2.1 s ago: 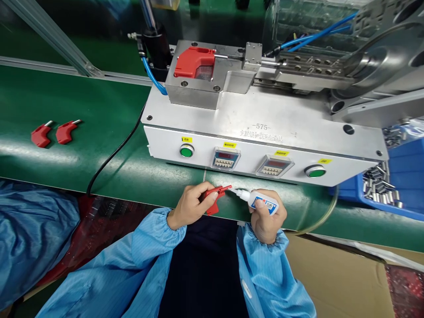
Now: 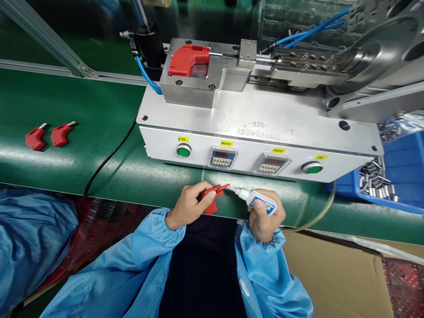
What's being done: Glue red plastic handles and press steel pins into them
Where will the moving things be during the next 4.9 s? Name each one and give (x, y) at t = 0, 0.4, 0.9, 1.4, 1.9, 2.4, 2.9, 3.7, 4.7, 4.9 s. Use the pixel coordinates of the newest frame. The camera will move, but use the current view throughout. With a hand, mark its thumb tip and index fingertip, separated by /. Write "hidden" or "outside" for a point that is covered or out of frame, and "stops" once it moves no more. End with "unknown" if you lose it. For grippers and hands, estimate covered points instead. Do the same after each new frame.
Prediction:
red plastic handle: (211, 198) (211, 198) (211, 197) (210, 198) (211, 199) (212, 199) (210, 207) (212, 208) (218, 201) (219, 200)
steel pin: hidden hidden hidden hidden hidden hidden hidden hidden (256, 35) (229, 30)
right hand: (255, 196)/(250, 194) (254, 197)/(251, 194) (255, 202)/(254, 197) (249, 198)/(250, 198) (251, 198)/(252, 197) (247, 198)/(252, 193) (400, 172)/(385, 171) (409, 135)/(404, 143) (271, 18)/(272, 30) (237, 29)/(228, 36)

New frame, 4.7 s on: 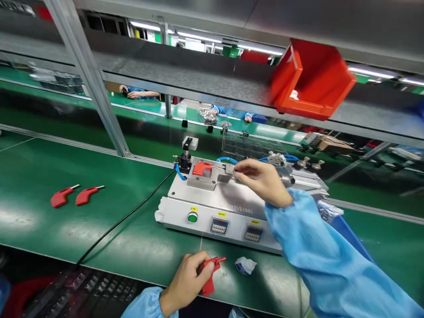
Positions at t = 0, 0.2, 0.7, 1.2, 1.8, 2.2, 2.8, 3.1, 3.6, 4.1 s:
red plastic handle: (209, 272) (210, 271) (209, 271) (208, 272) (208, 274) (208, 276) (207, 274) (207, 274) (208, 273) (188, 241)
red plastic handle: (201, 168) (201, 168) (201, 168) (201, 168) (201, 168) (201, 168) (201, 168) (201, 168) (201, 168) (231, 196)
steel pin: (230, 173) (218, 162) (220, 165) hidden hidden hidden hidden hidden hidden hidden
left hand: (211, 259)/(208, 273) (210, 258)/(207, 271) (210, 259)/(207, 272) (209, 261)/(206, 273) (210, 261)/(207, 274) (210, 263)/(206, 275) (210, 261)/(206, 275) (210, 262)/(205, 275) (210, 261)/(208, 274) (195, 223)/(198, 225)
right hand: (234, 172)/(235, 172) (222, 163)/(218, 163) (222, 167)/(218, 167) (220, 176)/(213, 166) (224, 163)/(221, 168) (223, 163)/(218, 166) (221, 165)/(215, 168) (221, 166)/(215, 167) (207, 164)/(205, 166) (239, 191)/(236, 194)

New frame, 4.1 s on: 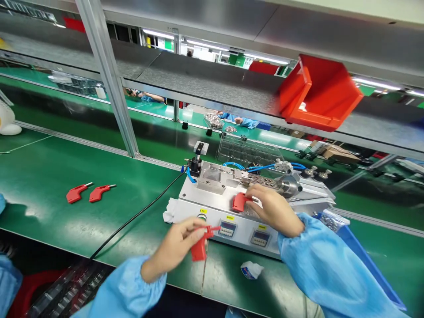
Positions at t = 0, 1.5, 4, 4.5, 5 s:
red plastic handle: (200, 243) (211, 179) stops
red plastic handle: (240, 201) (138, 201) stops
left hand: (207, 226)/(208, 229) (205, 215)/(202, 216) unknown
right hand: (247, 197)/(244, 199) (303, 241)/(299, 233) (278, 266)/(279, 250) outside outside

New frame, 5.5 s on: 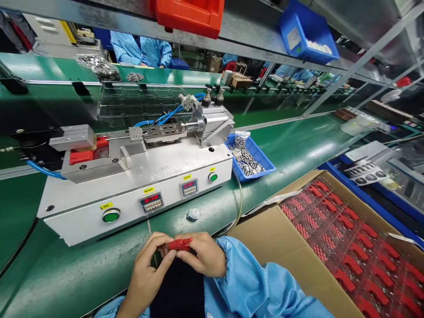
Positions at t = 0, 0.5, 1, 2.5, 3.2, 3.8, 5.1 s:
white glue bottle: (193, 215) (193, 215) (201, 212) (193, 225) (195, 225) stops
red plastic handle: (180, 245) (159, 240) (163, 247) (158, 235) stops
left hand: (174, 248)/(175, 242) (154, 240)/(152, 240) (161, 241)/(155, 239) (155, 233)/(152, 238) stops
right hand: (177, 252)/(168, 246) (199, 218)/(208, 202) (194, 215)/(194, 210) (185, 228)/(186, 220) (187, 225)/(189, 221) stops

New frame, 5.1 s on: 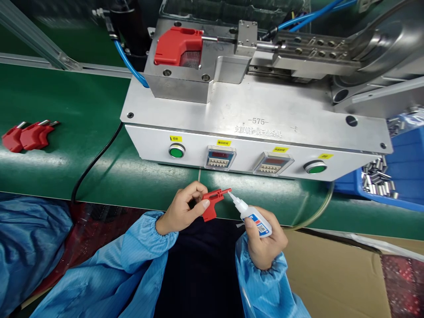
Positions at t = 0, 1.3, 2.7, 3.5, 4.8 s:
white glue bottle: (254, 219) (254, 219) (269, 202) stops
red plastic handle: (211, 203) (210, 203) (208, 209) (209, 193) (205, 204)
left hand: (211, 199)/(205, 201) (210, 199)/(205, 201) (206, 209)/(203, 193) (216, 199)/(203, 177) (207, 204)/(211, 184)
right hand: (245, 213)/(245, 209) (244, 212)/(244, 208) (251, 223)/(277, 212) (371, 164)/(375, 163) unknown

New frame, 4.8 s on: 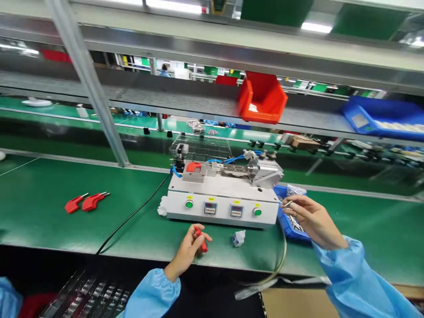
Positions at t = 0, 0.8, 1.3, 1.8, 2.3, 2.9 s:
red plastic handle: (193, 166) (193, 166) (193, 166) (193, 166) (191, 165) (220, 185)
red plastic handle: (200, 239) (202, 238) (204, 240) (204, 242) (204, 241) (194, 162)
steel pin: (288, 204) (203, 160) (203, 162) (206, 162) hidden hidden
left hand: (202, 232)/(202, 228) (206, 234)/(206, 232) (207, 235)/(208, 234) (208, 236)/(208, 235) (208, 236)/(207, 234) (195, 165)/(196, 162)
right hand: (286, 200)/(283, 199) (206, 161)/(201, 162) (208, 162)/(203, 164) (207, 162)/(203, 165) (195, 161)/(193, 163) (227, 187)/(225, 186)

